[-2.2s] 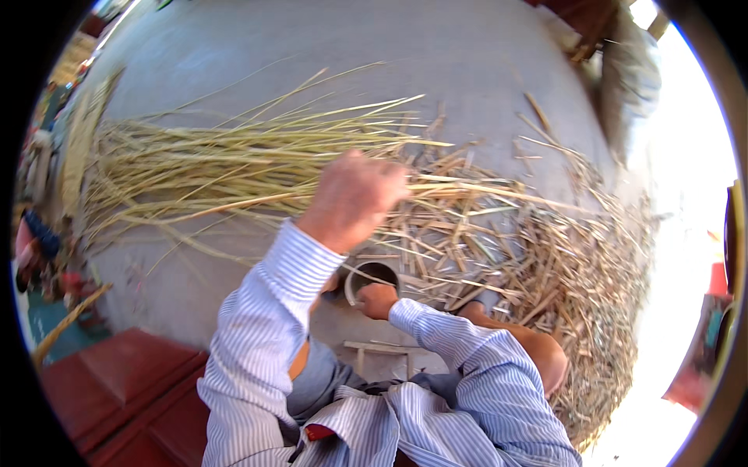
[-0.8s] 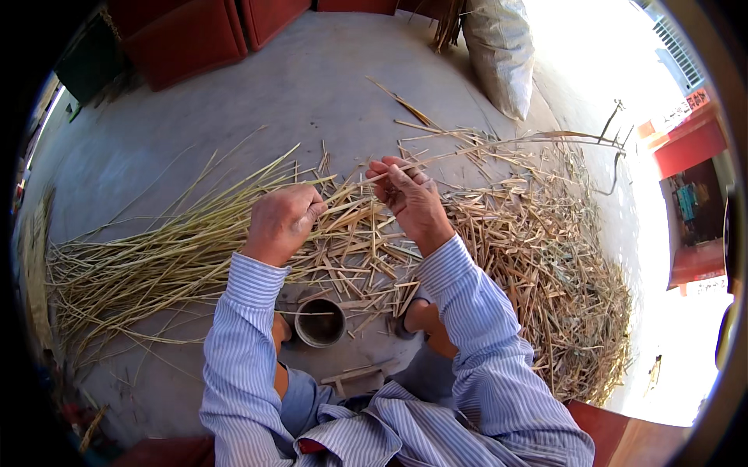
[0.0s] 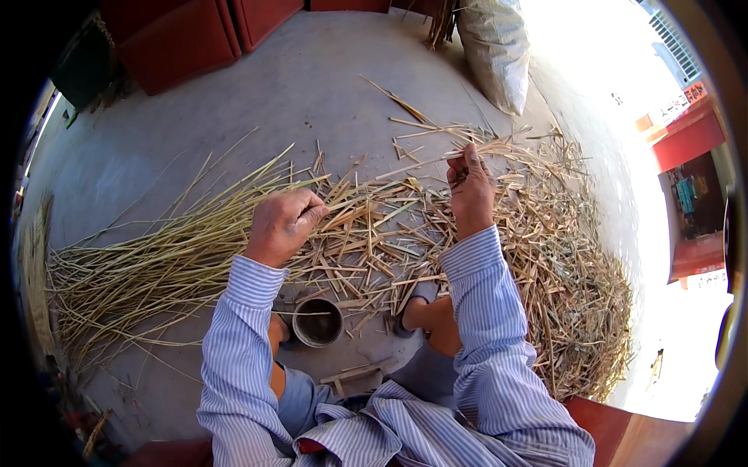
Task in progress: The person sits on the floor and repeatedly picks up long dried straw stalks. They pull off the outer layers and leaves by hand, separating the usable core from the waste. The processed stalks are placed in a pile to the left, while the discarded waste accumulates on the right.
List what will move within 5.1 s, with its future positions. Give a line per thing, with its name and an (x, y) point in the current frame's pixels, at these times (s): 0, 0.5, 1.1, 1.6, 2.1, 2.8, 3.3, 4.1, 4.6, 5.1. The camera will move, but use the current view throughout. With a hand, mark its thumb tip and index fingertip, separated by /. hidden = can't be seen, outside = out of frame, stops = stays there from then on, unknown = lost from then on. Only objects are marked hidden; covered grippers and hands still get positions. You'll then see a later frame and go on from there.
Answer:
long straw stalk with green leaves: (356, 191) (369, 186) (355, 184) (367, 179) (380, 190) (395, 182) (393, 179) (394, 176) (394, 184) (399, 190)
left hand: (324, 212)/(317, 208) (335, 211)/(327, 210) (304, 215)/(295, 213) (337, 195)/(330, 195) (362, 199)/(352, 194) (388, 186)/(384, 183) (374, 190)/(370, 185) (367, 190)/(358, 187) (372, 195)/(361, 194) (382, 202)/(371, 201)
right hand: (472, 148)/(462, 152) (414, 157)/(408, 163) (490, 149)/(479, 147) (446, 149)/(438, 153) (441, 150)/(434, 157) (446, 154)/(439, 164) (469, 156)/(460, 149) (519, 160)/(511, 160) (469, 168)/(473, 162) (462, 176)/(472, 172)

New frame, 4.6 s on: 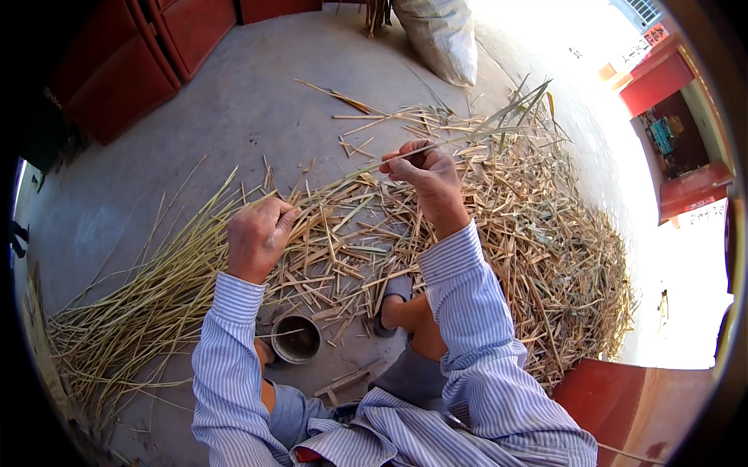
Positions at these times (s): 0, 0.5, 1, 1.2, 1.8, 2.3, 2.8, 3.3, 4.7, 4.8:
long straw stalk with green leaves: (325, 191) (334, 196) (293, 198) (304, 208) (228, 273) (137, 291) (111, 378) (111, 378) hidden hidden
left hand: (297, 212)/(285, 213) (309, 217)/(296, 218) (289, 213)/(276, 214) (298, 221)/(285, 222) (251, 266)/(240, 264) (195, 273)/(196, 269) (235, 311)/(221, 303) (200, 311)/(188, 305) (242, 283)/(235, 279) (243, 285)/(235, 283)
right hand: (396, 158)/(401, 150) (395, 168)/(406, 161) (481, 166)/(482, 166) (398, 172)/(392, 167) (467, 141)/(459, 140) (461, 159)/(455, 161) (215, 278)/(213, 280) (238, 288)/(235, 272) (377, 127)/(380, 113) (377, 123)/(379, 108)

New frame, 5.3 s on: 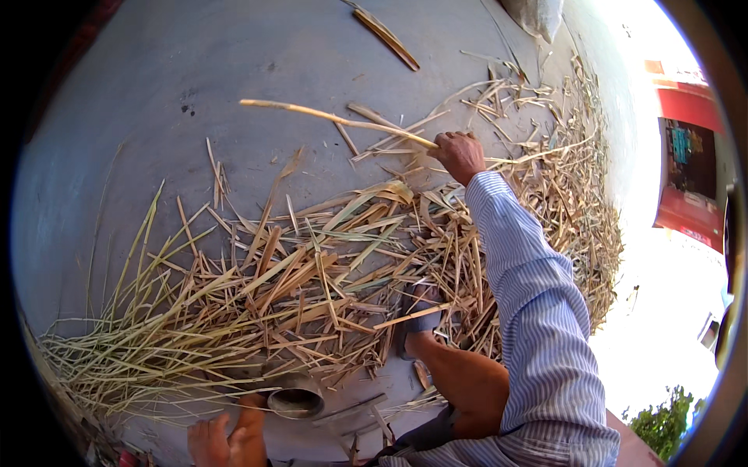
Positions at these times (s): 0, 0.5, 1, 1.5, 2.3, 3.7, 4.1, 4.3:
long dry tan straw stalk: (438, 147) (460, 298) outside outside outside outside outside outside
left hand: (240, 431)/(232, 422) outside outside outside outside outside outside outside
right hand: (430, 150)/(436, 141) (424, 306)/(429, 296) outside outside outside outside outside outside

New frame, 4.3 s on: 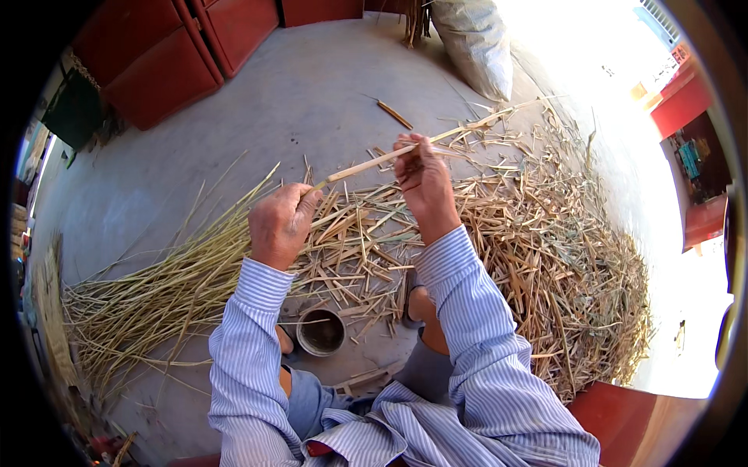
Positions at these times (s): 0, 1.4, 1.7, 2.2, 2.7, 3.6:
long dry tan straw stalk: (345, 174) (335, 190) (335, 192) (292, 178) (315, 191) (311, 203)
left hand: (319, 194)/(308, 193) (320, 205)/(308, 204) (310, 210)/(299, 210) (277, 197)/(265, 200) (288, 215)/(280, 211) (305, 210)/(294, 210)
right hand: (422, 141)/(405, 140) (364, 164)/(354, 166) (351, 169)/(344, 181) (401, 152)/(392, 157) (352, 163)/(344, 168) (347, 169)/(338, 171)

